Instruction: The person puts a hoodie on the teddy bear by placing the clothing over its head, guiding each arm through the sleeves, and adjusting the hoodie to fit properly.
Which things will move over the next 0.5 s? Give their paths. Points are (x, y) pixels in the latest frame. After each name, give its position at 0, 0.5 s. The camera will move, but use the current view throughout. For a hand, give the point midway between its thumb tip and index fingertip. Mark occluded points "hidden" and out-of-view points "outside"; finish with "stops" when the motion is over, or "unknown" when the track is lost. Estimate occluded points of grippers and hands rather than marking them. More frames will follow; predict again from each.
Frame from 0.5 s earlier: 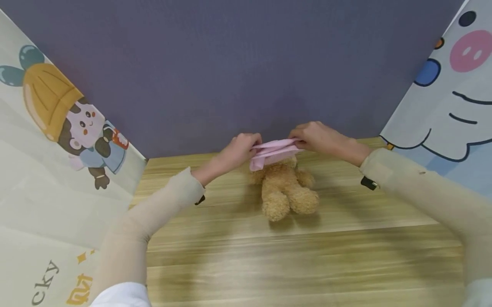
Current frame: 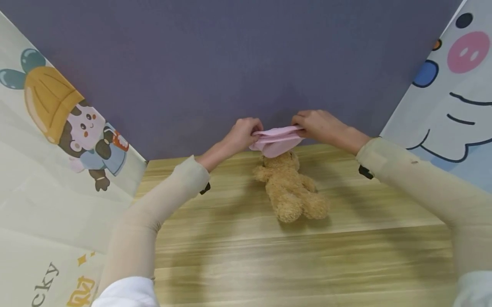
small pink hoodie: (277, 141) (280, 119)
left hand: (264, 133) (269, 116)
right hand: (299, 131) (300, 113)

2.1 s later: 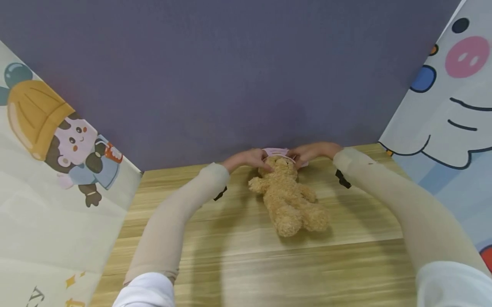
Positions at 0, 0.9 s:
right hand: (290, 162) (284, 170)

